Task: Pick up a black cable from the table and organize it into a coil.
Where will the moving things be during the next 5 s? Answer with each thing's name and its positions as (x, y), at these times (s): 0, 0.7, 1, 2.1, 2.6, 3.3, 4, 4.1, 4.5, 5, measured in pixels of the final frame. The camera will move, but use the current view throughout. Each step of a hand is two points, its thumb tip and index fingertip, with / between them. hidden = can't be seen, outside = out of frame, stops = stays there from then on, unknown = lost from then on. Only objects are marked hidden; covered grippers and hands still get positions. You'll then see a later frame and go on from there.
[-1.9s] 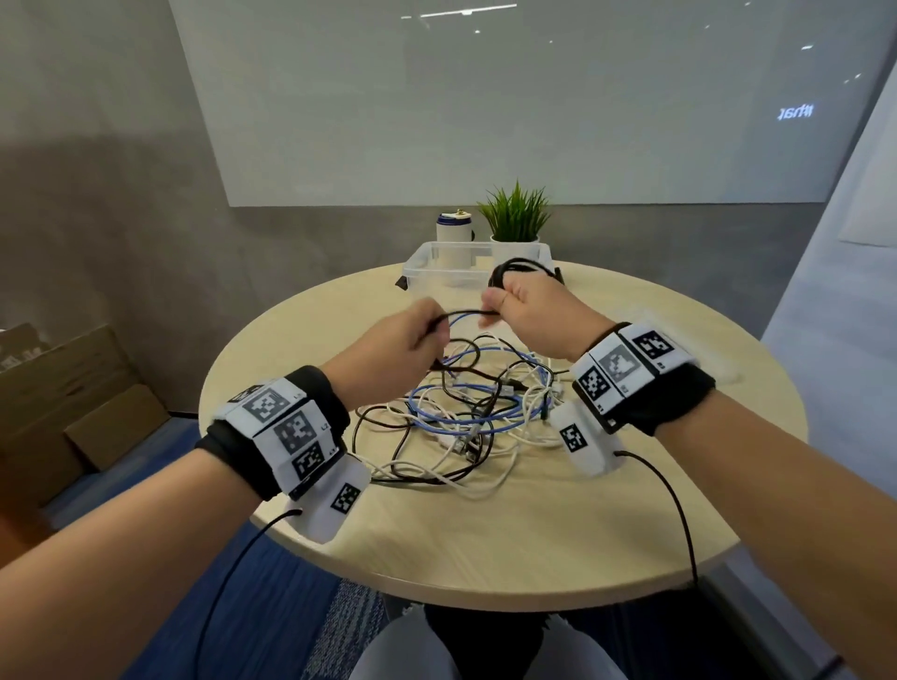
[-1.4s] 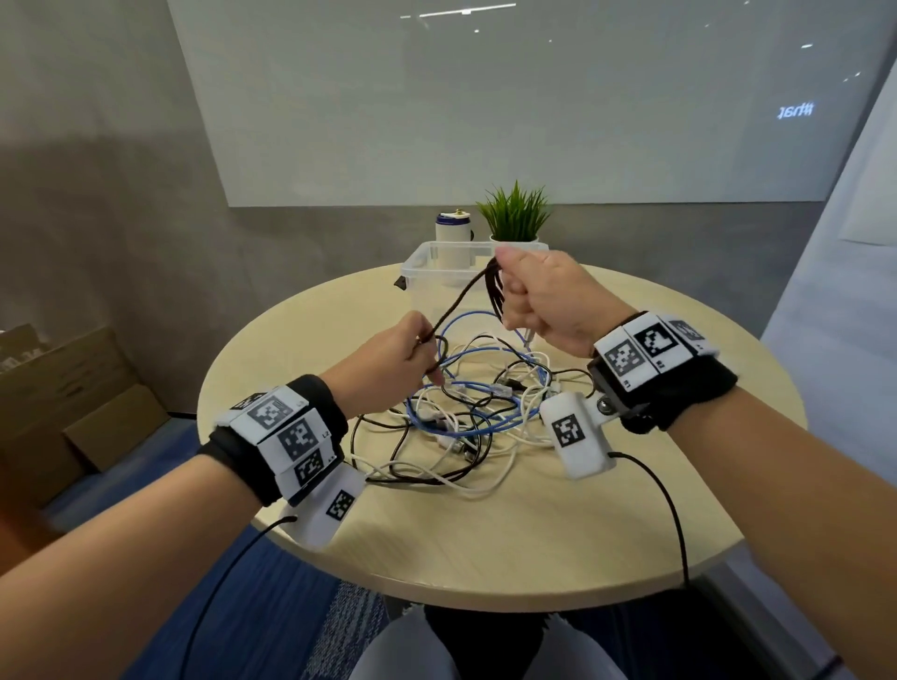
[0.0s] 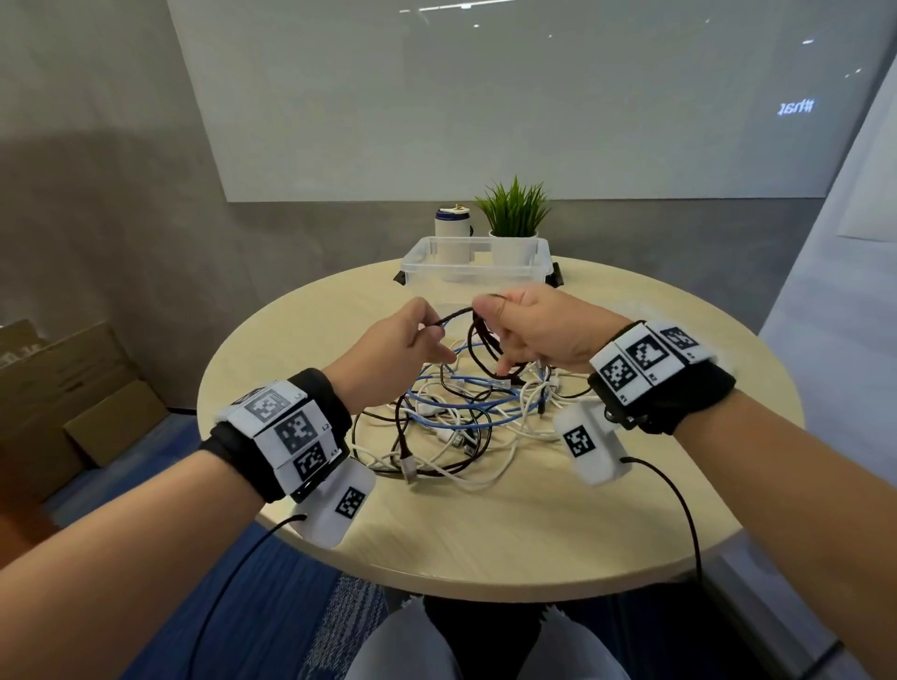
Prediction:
black USB cable: (478, 325) (475, 319) (466, 325) (462, 332) (458, 332) (480, 295) (479, 320) (474, 320) (474, 321) (464, 312)
left hand: (439, 325)/(439, 339) (452, 291)/(453, 330) (449, 288)/(448, 325) (426, 304)/(436, 311) (449, 312)/(460, 313) (465, 392)/(454, 382) (422, 360)/(410, 358) (421, 369)/(411, 365) (393, 316)/(383, 317) (399, 311)/(390, 308)
right hand: (469, 300)/(490, 332) (481, 266)/(485, 306) (467, 302)/(458, 313) (467, 307)/(461, 322) (464, 305)/(464, 324) (491, 270)/(484, 270) (490, 304)/(477, 302) (487, 299)/(473, 295) (484, 298)/(470, 299) (479, 291)/(469, 289)

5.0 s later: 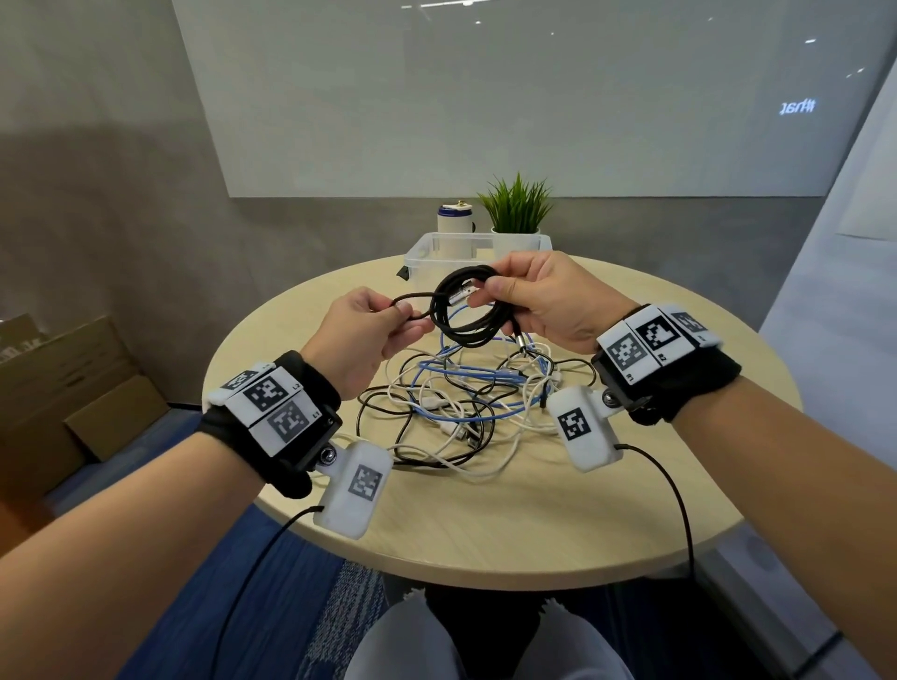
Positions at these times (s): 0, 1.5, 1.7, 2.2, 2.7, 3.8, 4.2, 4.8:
black USB cable: (469, 306) (440, 312) (440, 319) (438, 353) (441, 345) (464, 327) (447, 330) (448, 355)
left hand: (405, 304)/(395, 301) (438, 295)/(451, 305) (436, 264)/(439, 316) (447, 281)/(433, 336) (439, 290)/(430, 335) (453, 304)/(466, 314) (429, 318)/(430, 300) (430, 317)/(430, 322)
right hand: (485, 285)/(474, 283) (439, 335)/(435, 317) (441, 345)/(436, 330) (447, 379)/(437, 366) (451, 317)/(446, 311) (476, 288)/(490, 287) (471, 306)/(459, 304) (467, 326)/(452, 323)

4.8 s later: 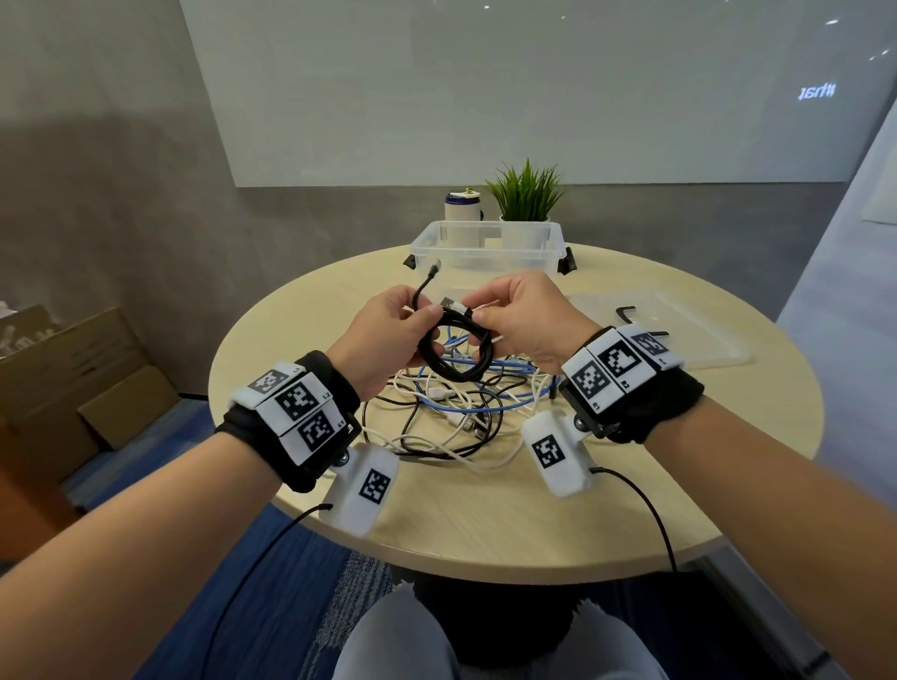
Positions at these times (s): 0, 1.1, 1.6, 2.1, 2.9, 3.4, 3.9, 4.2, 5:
black USB cable: (455, 345) (461, 352) (458, 351) (469, 348) (457, 335) (469, 323) (479, 311) (484, 321) (471, 336)
left hand: (437, 305)/(437, 311) (443, 315)/(447, 329) (447, 308)/(453, 321) (453, 316)/(459, 320) (442, 305)/(443, 304) (415, 290)/(437, 304) (393, 262)/(428, 262) (432, 293)/(447, 310) (443, 327)/(431, 341)
right hand: (475, 314)/(459, 312) (475, 320)/(463, 312) (477, 327)/(457, 312) (469, 332)/(466, 302) (477, 316)/(470, 298) (482, 323)/(469, 317) (490, 301)/(481, 302) (490, 309)/(483, 308) (476, 321)/(466, 324)

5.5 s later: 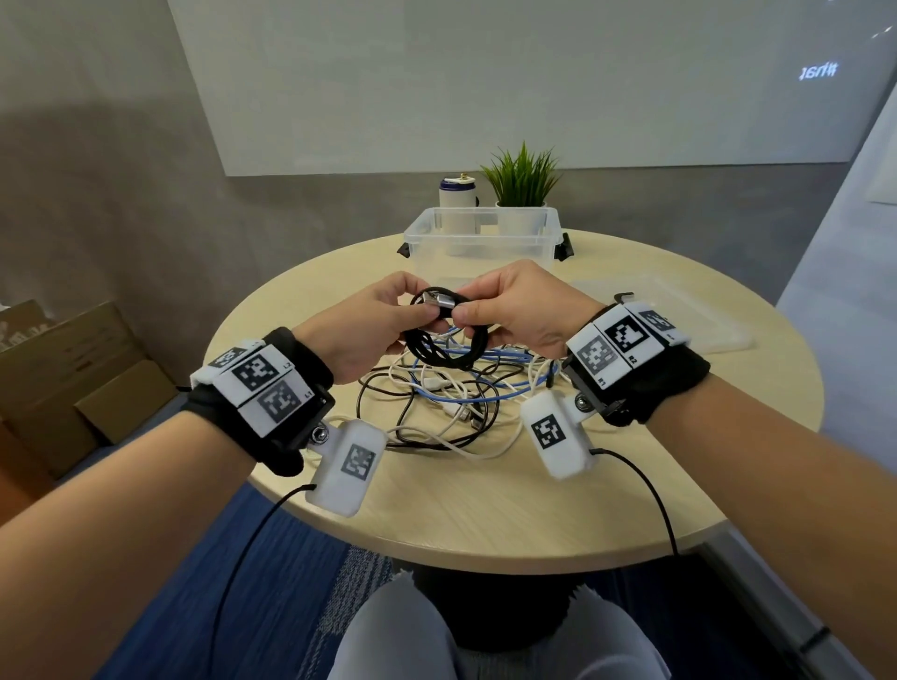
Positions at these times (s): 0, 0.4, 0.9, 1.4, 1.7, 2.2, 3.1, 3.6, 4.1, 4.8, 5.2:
black USB cable: (446, 328) (454, 327) (443, 343) (436, 368) (448, 348) (456, 367) (457, 361) (451, 351) (459, 362) (453, 345) (449, 344)
left hand: (435, 306)/(434, 298) (429, 311)/(453, 303) (431, 318)/(444, 324) (409, 311)/(424, 298) (417, 306)/(431, 300) (436, 339)/(434, 342) (433, 332)/(433, 332) (428, 312)/(426, 314) (434, 330)/(437, 330) (432, 307)/(430, 308) (440, 321)/(447, 320)
right hand: (455, 318)/(441, 306) (460, 315)/(449, 303) (452, 331)/(440, 317) (441, 361)/(433, 350) (452, 335)/(446, 331) (448, 349)/(439, 334) (456, 332)/(437, 325) (453, 321)/(446, 316) (462, 326)/(447, 324) (458, 320)/(455, 307) (453, 323)/(450, 313)

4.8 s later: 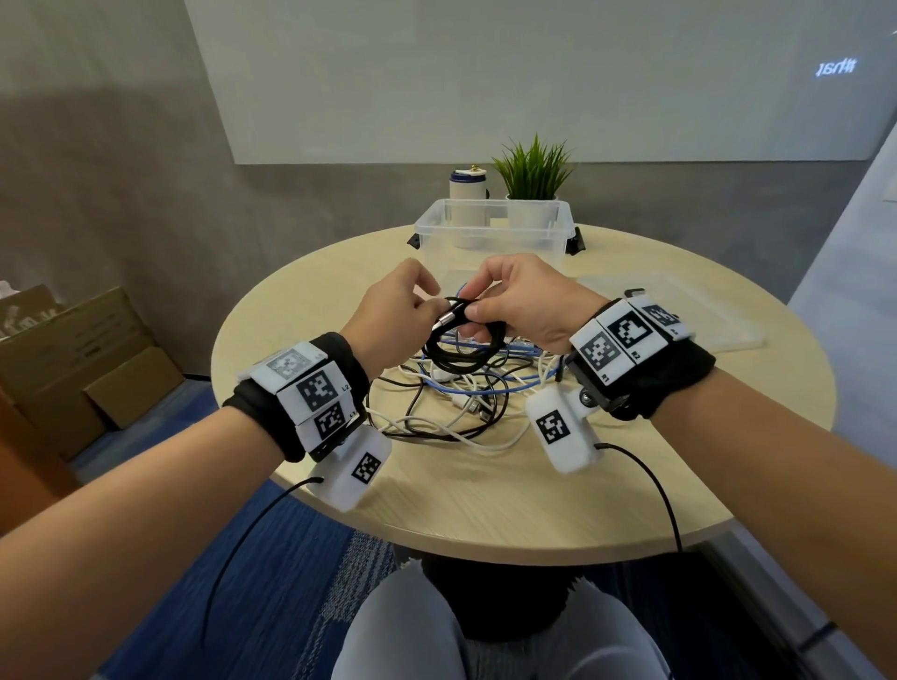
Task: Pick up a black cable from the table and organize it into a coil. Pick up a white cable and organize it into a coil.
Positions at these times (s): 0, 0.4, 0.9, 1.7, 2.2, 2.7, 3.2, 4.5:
black USB cable: (464, 336) (461, 335) (408, 348) (311, 380) (353, 373) stops
white USB cable: (462, 429) (462, 429) (462, 429) (353, 410) (399, 299) (390, 262) (442, 260) (458, 228)
left hand: (444, 298)/(442, 299) (452, 312)/(458, 312) (393, 340)/(409, 315) (279, 376)/(307, 368) (342, 306)/(351, 321) (306, 210)/(326, 225) (358, 280)/(370, 300) (407, 264)/(425, 285)
right hand: (469, 312)/(467, 298) (464, 315)/(462, 304) (434, 311)/(425, 306) (407, 399)/(393, 401) (418, 316)/(420, 285) (477, 364)/(471, 358) (490, 251)/(493, 267) (548, 238)/(545, 256)

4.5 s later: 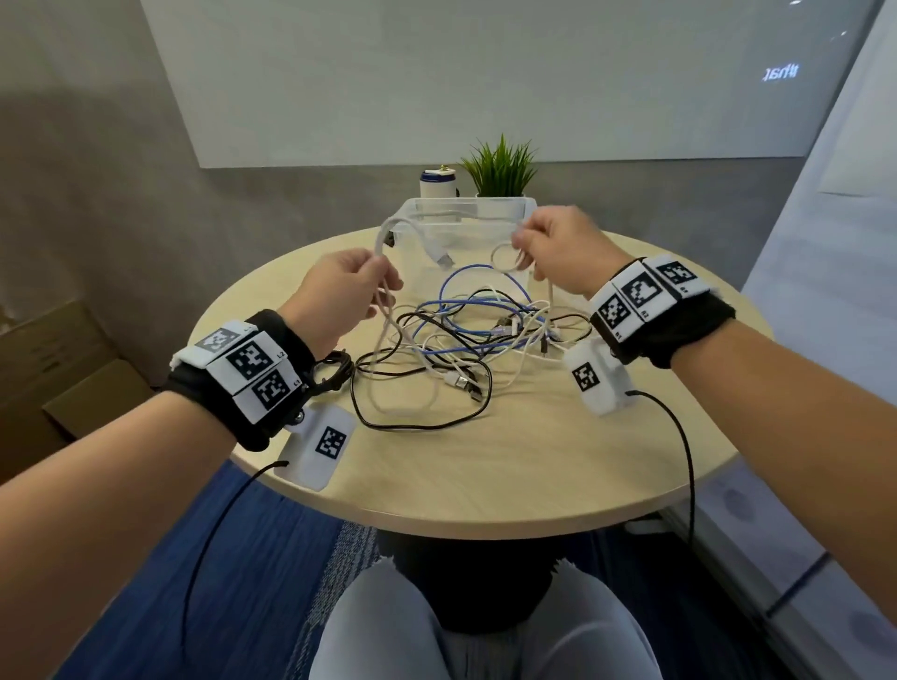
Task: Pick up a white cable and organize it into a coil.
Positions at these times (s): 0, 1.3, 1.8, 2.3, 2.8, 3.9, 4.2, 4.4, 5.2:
white USB cable: (428, 222) (455, 246) (451, 247) (472, 286) (422, 295) (453, 274) (448, 250) (476, 231) (442, 276)
left hand: (380, 257)/(398, 277) (411, 233)/(427, 255) (403, 281)/(408, 291) (457, 367)/(451, 371) (393, 283)/(402, 289) (422, 283)/(437, 296) (403, 262)/(416, 272) (413, 300)/(434, 311) (425, 275)/(432, 286)
right hand: (514, 230)/(512, 247) (503, 315)/(494, 312) (511, 236)/(507, 267) (505, 206)/(482, 212) (442, 292)/(463, 318) (484, 257)/(486, 282) (454, 222)/(461, 275) (488, 179)/(480, 220) (441, 276)/(469, 303)

